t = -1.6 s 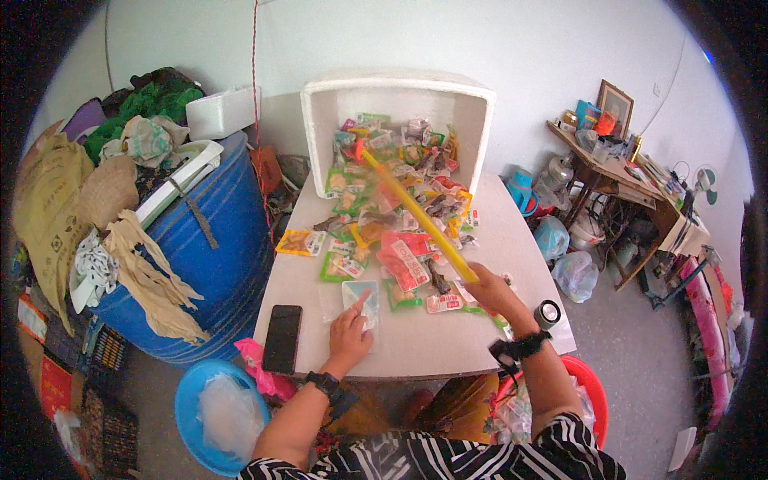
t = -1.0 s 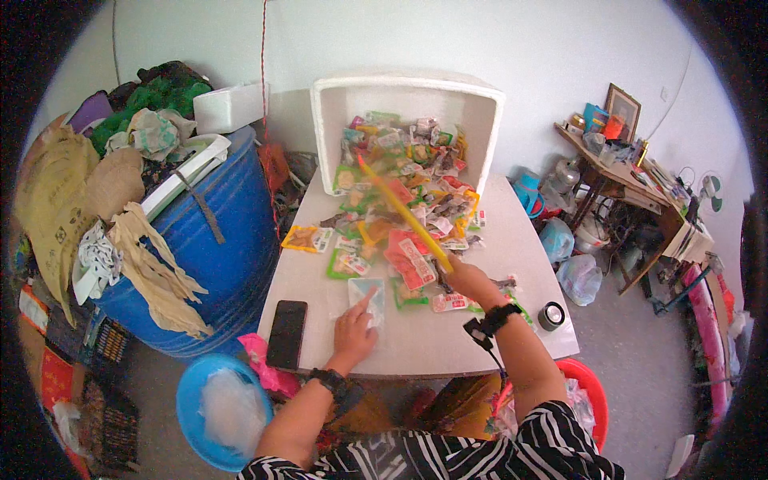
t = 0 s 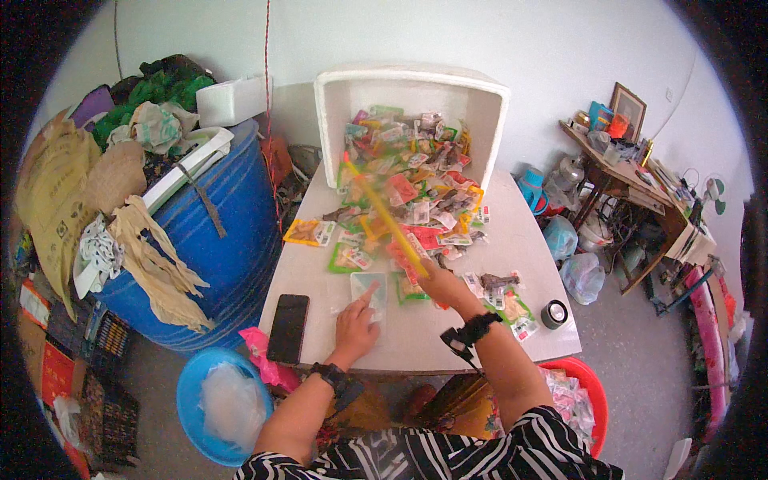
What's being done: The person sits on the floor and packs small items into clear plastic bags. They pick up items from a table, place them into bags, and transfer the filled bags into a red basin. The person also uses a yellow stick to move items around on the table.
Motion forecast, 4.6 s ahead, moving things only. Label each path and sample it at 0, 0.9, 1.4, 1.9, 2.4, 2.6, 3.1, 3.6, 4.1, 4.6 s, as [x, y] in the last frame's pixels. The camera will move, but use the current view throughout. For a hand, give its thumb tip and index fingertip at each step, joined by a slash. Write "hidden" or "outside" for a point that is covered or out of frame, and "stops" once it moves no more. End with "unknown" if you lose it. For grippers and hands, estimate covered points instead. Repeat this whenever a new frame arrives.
yellow stick with orange ends: [392, 226] [374, 295] [441, 308] [398, 282] [447, 319] [445, 284] [421, 202] [457, 248] [483, 256] [443, 207]
yellow snack packet: [310, 232] [290, 240] [321, 246] [334, 269] stops
right hand: [419, 274]/[419, 255] [448, 358]/[444, 336] [518, 375]/[516, 353] [466, 342]/[464, 319] [523, 390]/[518, 372] [516, 363]/[514, 344] [461, 253]/[463, 241] [502, 313]/[504, 295] [523, 341]/[527, 320] [470, 258]/[472, 246]

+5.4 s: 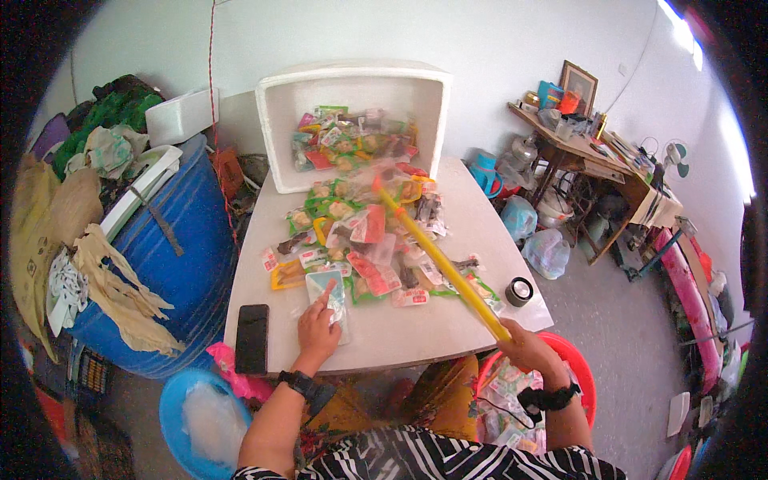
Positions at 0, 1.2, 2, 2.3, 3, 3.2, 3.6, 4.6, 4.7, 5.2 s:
yellow stick with orange ends: [451, 272] [441, 201] [450, 206] [425, 182] [440, 224] [430, 242] [442, 219] [451, 237] [452, 223] [454, 260]
right hand: [500, 343]/[501, 325] [456, 247]/[460, 238] [467, 255]/[471, 244] [431, 220]/[434, 212] [459, 272]/[461, 259] [469, 304]/[467, 289] [470, 280]/[472, 263] [477, 299]/[482, 284] [468, 276]/[474, 263] [479, 318]/[481, 301]

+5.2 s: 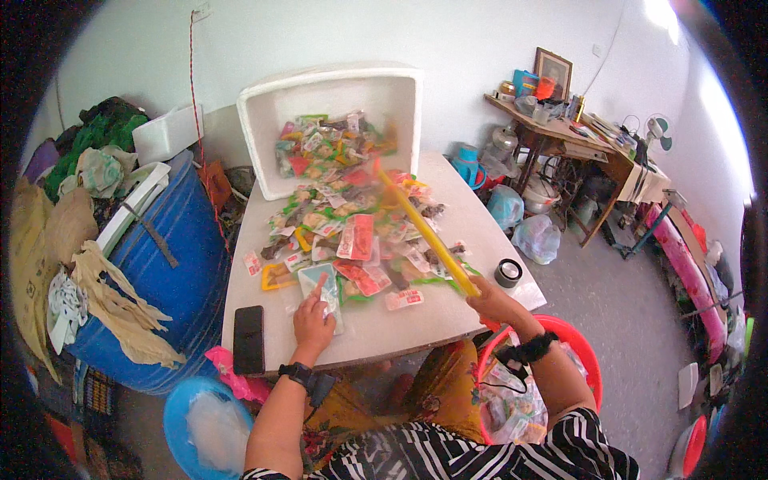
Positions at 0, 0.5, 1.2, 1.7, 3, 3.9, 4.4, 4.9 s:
yellow stick with orange ends: [438, 246] [459, 276] [461, 259] [436, 217] [439, 209] stops
left hand: [327, 317]/[324, 310] [326, 315]/[322, 314] [323, 317]/[319, 307] [326, 317]/[321, 307] [336, 307]/[331, 292] unknown
right hand: [469, 301]/[470, 285] [502, 351]/[500, 330] [500, 338]/[503, 318] [462, 254]/[466, 247] [426, 319]/[428, 309] stops

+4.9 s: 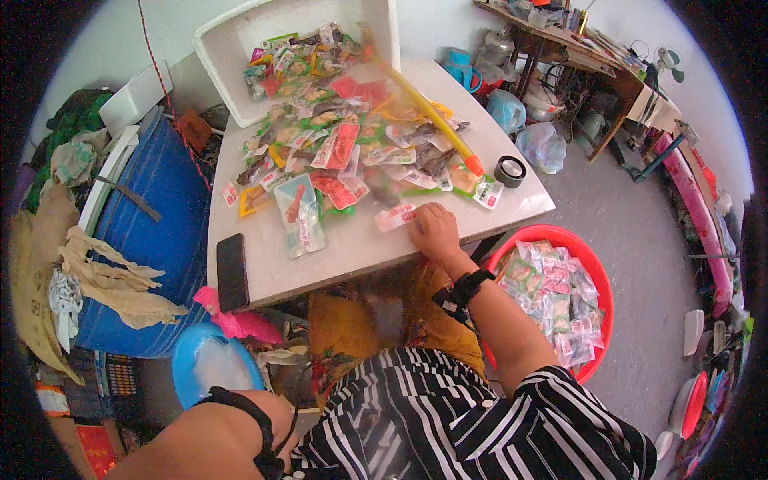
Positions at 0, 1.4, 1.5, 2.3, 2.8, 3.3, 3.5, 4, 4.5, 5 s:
clear plastic bag: hidden hidden hidden [228, 379] [225, 375] [206, 291] [266, 240] [312, 231] [310, 231] [304, 232]
right hand: [414, 223]/[418, 217] [422, 221]/[422, 211] [423, 222]/[423, 210] [419, 224]/[420, 216] [421, 228]/[420, 213] [415, 230]/[415, 210] [388, 240]/[385, 221] [347, 239]/[349, 225] [340, 241]/[343, 233] [341, 242]/[344, 233]

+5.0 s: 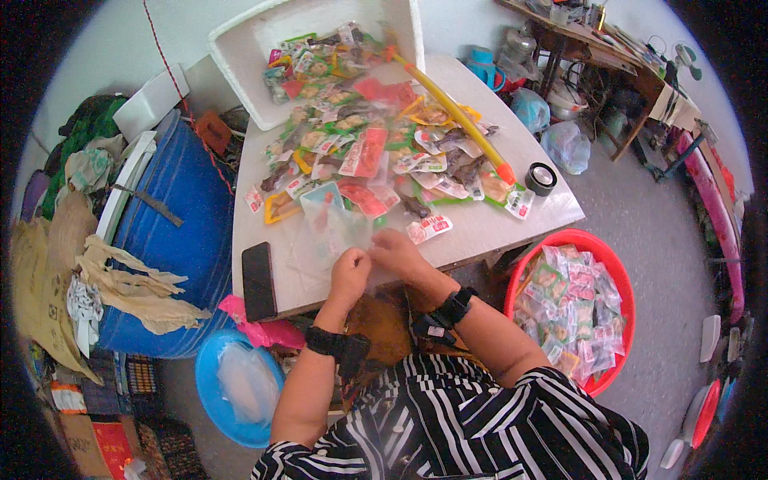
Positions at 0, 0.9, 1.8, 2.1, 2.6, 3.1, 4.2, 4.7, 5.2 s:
dark meat snack packet with white label: [418, 211] [416, 210] [441, 240] [424, 259] [410, 262] [365, 246] [345, 237] stops
dark meat snack packet with white label: [467, 173] [467, 173] [467, 173] [467, 173] [467, 173] [467, 173] [468, 173] [437, 228] [451, 224]
green snack packet: hidden hidden [435, 194] [435, 194] [435, 194] [435, 194] [436, 193] [411, 219] [419, 220]
right hand: [372, 250]/[374, 240] [423, 234]/[417, 215] [476, 239]/[465, 234] [456, 261]/[447, 252] [442, 259]/[433, 253] [398, 247]/[396, 250] [463, 200]/[463, 196] [462, 259]/[459, 247] [472, 246]/[472, 241]

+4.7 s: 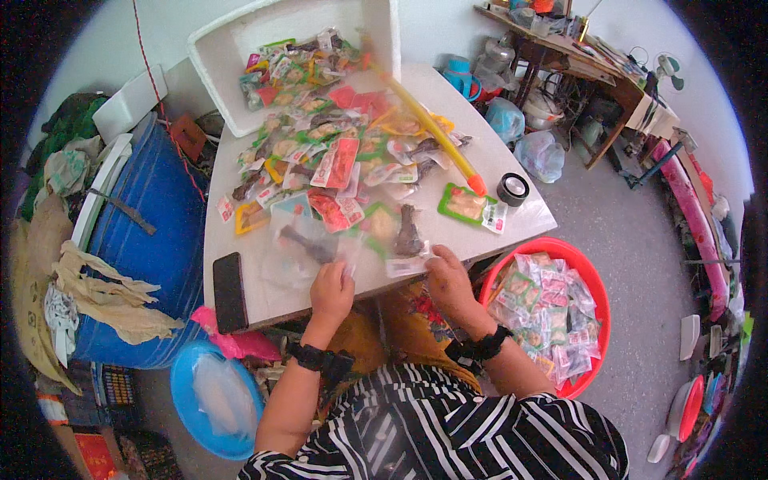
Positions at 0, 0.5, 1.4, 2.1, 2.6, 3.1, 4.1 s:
clear plastic bag: [310, 248] [309, 247] [312, 250] [309, 258] [312, 262] [321, 262] [353, 265]
dark meat snack packet with white label: [316, 248] [315, 249] [312, 247] [301, 250] [307, 251] [303, 248] [344, 249]
dark meat snack packet with white label: [408, 240] [422, 235] [426, 262] [361, 281] [313, 275] [315, 271] [364, 285]
left hand: [346, 276]/[344, 265] [347, 276]/[345, 264] [344, 266]/[341, 268] [354, 271]/[350, 265] [356, 279]/[353, 275] [321, 266]/[325, 265] [338, 320]/[335, 310]
right hand: [433, 270]/[430, 259] [443, 258]/[443, 252] [467, 268]/[461, 255] [378, 273]/[369, 273] [362, 284]/[364, 290] [370, 279]/[368, 274] [389, 261]/[378, 256]

